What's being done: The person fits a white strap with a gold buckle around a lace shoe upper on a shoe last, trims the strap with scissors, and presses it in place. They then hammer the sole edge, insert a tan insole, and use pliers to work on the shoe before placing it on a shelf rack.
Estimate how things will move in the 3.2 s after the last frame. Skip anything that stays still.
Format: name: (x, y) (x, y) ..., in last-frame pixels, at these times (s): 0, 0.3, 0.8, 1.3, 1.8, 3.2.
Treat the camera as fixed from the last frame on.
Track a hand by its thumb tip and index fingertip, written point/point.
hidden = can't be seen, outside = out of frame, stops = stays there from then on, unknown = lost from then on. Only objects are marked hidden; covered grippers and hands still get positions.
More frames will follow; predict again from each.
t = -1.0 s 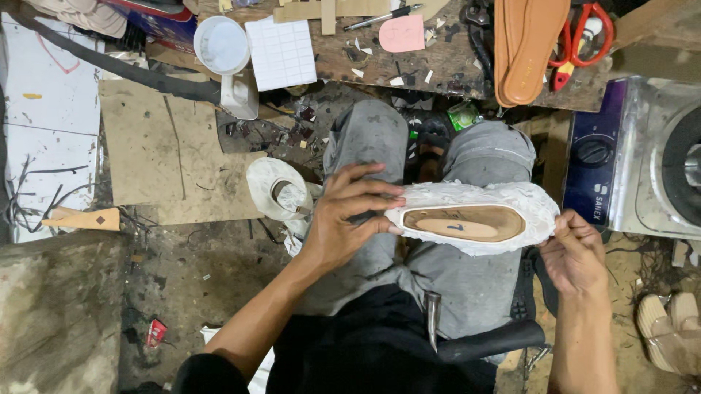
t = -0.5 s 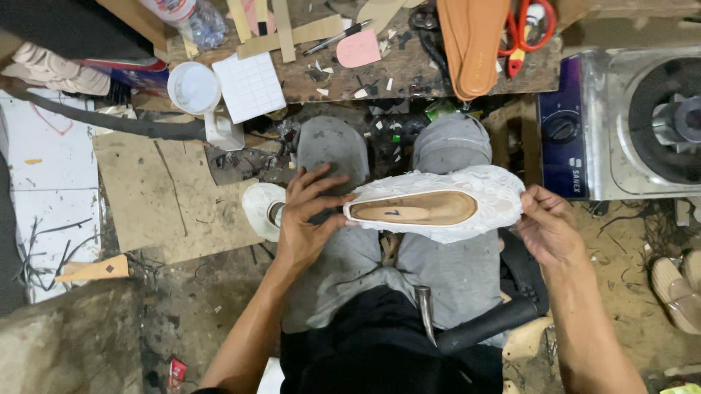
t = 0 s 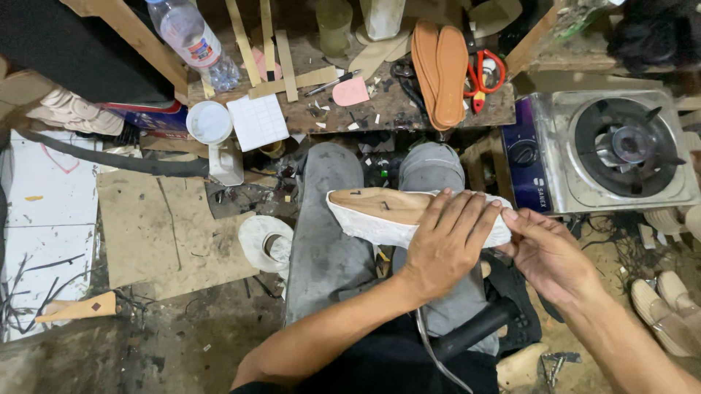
white lace shoe on a last: (414, 218) (416, 202) (285, 117) (297, 120) (308, 127) (409, 176)
black metal pliers: (409, 88) (409, 88) (409, 88) (409, 88) (422, 35) (468, 207)
left hand: (483, 237)/(495, 200) (458, 214)/(472, 175) (243, 68)/(241, 48) (277, 92)/(268, 65) (306, 119)/(290, 83) (414, 193)/(427, 151)
right hand: (513, 215)/(504, 215) (522, 207)/(500, 207) (421, 217)/(410, 217) (407, 88)/(403, 83) (426, 53)/(431, 55) (462, 238)/(469, 201)

